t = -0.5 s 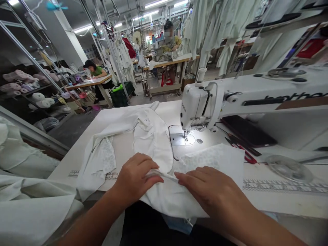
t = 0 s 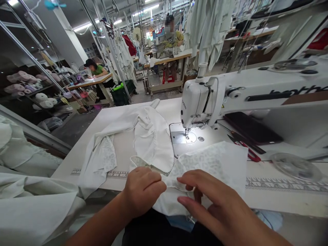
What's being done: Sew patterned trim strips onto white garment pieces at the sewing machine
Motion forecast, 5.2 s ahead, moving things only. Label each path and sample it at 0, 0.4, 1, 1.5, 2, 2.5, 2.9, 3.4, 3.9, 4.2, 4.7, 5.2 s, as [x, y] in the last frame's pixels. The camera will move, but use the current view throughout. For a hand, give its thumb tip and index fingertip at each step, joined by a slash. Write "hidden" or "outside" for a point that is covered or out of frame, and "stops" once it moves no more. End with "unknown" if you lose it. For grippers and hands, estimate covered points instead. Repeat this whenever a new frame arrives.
white garment with patterned trim: [173, 190] [170, 189] [171, 188] [170, 191] [172, 190] [167, 177] [164, 184] [182, 190] [178, 192] [178, 193] [180, 193] [182, 193]
left hand: [160, 181]/[163, 189] [162, 182]/[163, 190] [163, 177]/[164, 187] [164, 176]/[165, 186] [162, 177]/[161, 184] [149, 159]/[146, 162] [144, 175]/[144, 169] [169, 174]/[179, 163] [172, 184]/[173, 165] [175, 187]/[174, 166] [176, 189]/[175, 168] [177, 189]/[177, 171]
right hand: [182, 195]/[176, 182] [176, 182]/[169, 171] [177, 182]/[171, 172] [175, 183]/[171, 180] [186, 178]/[185, 186] [209, 195]/[202, 191] [186, 169]/[181, 174] [201, 182]/[201, 193] [188, 181]/[175, 165] [185, 182]/[179, 175] [188, 181]/[192, 181] [186, 180]/[189, 178]

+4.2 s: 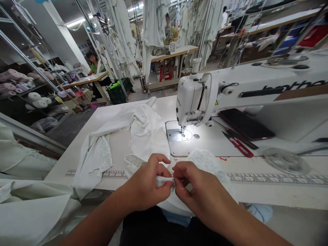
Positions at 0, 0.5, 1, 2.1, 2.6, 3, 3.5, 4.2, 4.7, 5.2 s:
white garment with patterned trim: [172, 191] [174, 191] [177, 191] [179, 192] [177, 194] [176, 193] [177, 194] [177, 190] [174, 190] [174, 191]
left hand: [169, 185]/[169, 164] [170, 187]/[169, 166] [171, 188]/[172, 169] [171, 181]/[171, 187] [172, 183]/[171, 189] [173, 182]/[172, 188] [172, 182]/[173, 187] [172, 180]/[170, 180] [171, 178]/[171, 179] [173, 181]/[172, 182]
right hand: [180, 180]/[173, 173] [183, 179]/[186, 179] [181, 178]/[183, 176] [186, 178]/[182, 172] [187, 182]/[184, 183] [184, 181]/[184, 181] [185, 184]/[183, 187] [184, 176]/[186, 170] [181, 178]/[178, 166] [182, 179]/[179, 173]

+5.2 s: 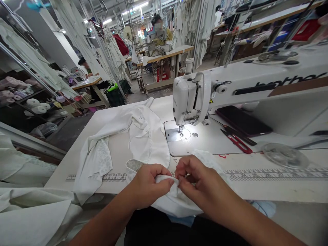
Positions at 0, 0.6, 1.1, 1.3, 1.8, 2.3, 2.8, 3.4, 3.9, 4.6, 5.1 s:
left hand: [172, 181]/[171, 182] [173, 183]/[174, 183] [173, 182]/[174, 183] [171, 183]/[172, 182] [170, 184]/[170, 182] [170, 181]/[169, 183] [172, 182]/[171, 184] [165, 179]/[169, 191] [167, 185]/[172, 191] [169, 184]/[172, 192] [170, 181]/[174, 189]
right hand: [181, 178]/[178, 173] [179, 177]/[182, 174] [179, 176]/[182, 172] [180, 173]/[182, 170] [182, 178]/[176, 166] [178, 178]/[172, 166] [178, 178]/[175, 167] [189, 192]/[180, 189] [188, 194]/[181, 194] [183, 186]/[181, 183] [183, 181]/[184, 178]

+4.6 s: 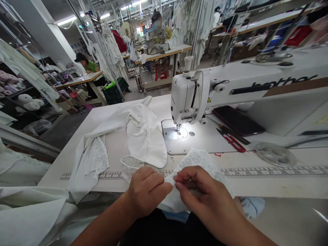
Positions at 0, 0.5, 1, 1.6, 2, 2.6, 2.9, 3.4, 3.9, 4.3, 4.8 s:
white garment with patterned trim: [174, 191] [175, 192] [173, 192] [177, 187] [172, 191] [172, 191] [171, 192] [173, 191] [173, 191] [175, 186] [181, 184]
left hand: [166, 182]/[169, 189] [167, 179]/[171, 187] [167, 179]/[167, 188] [157, 173]/[160, 183] [165, 177]/[167, 178] [170, 181]/[168, 186] [171, 182]/[168, 187] [172, 182]/[168, 187] [172, 179]/[172, 183] [164, 171]/[163, 177] [164, 174]/[165, 181]
right hand: [180, 183]/[178, 181] [179, 179]/[180, 176] [183, 184]/[181, 190] [194, 176]/[199, 184] [178, 179]/[170, 175] [178, 178]/[169, 164] [178, 179]/[173, 176] [176, 180]/[176, 178] [179, 180]/[174, 176] [191, 180]/[192, 170] [216, 157]/[210, 157]

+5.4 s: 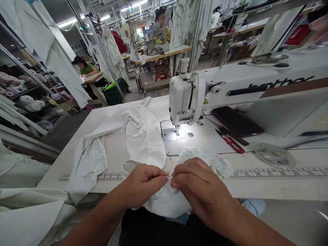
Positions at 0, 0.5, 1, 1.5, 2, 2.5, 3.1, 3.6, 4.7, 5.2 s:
white garment with patterned trim: [170, 193] [174, 184] [167, 194] [173, 184] [166, 185] [174, 188] [165, 198] [171, 191] [167, 196] [167, 195]
left hand: [169, 178]/[172, 189] [156, 172]/[154, 184] [164, 177]/[165, 189] [152, 172]/[154, 182] [151, 170]/[151, 169] [155, 178]/[155, 188] [160, 188]/[158, 199] [163, 188]/[157, 196] [162, 188]/[164, 194] [163, 182]/[161, 192]
right hand: [177, 179]/[171, 188] [203, 168]/[203, 175] [172, 178]/[168, 185] [190, 175]/[185, 170] [196, 179]/[182, 174] [191, 211]/[185, 204] [171, 189]/[174, 199] [184, 183]/[189, 194] [174, 193]/[172, 198] [177, 193]/[168, 197]

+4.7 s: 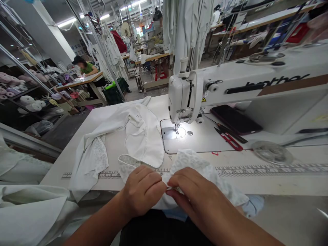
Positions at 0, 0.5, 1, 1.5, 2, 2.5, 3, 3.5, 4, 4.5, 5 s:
white garment with patterned trim: [167, 191] [166, 190] [169, 190] [169, 190] [173, 186] [177, 185] [173, 186] [170, 188] [170, 184] [164, 181] [175, 183]
left hand: [162, 184]/[164, 190] [163, 179]/[161, 188] [167, 180]/[162, 187] [164, 178]/[162, 188] [161, 179]/[158, 188] [163, 176]/[166, 177] [161, 177]/[166, 179] [162, 178]/[166, 180] [153, 169]/[158, 171] [150, 157]/[153, 158] [159, 163]/[161, 169]
right hand: [173, 189]/[171, 194] [176, 189]/[167, 193] [177, 185]/[175, 193] [177, 183]/[177, 189] [188, 176]/[194, 185] [203, 165]/[199, 162] [184, 180]/[188, 193] [180, 179]/[175, 186] [191, 187]/[194, 200] [188, 194]/[180, 185] [223, 160]/[217, 157]

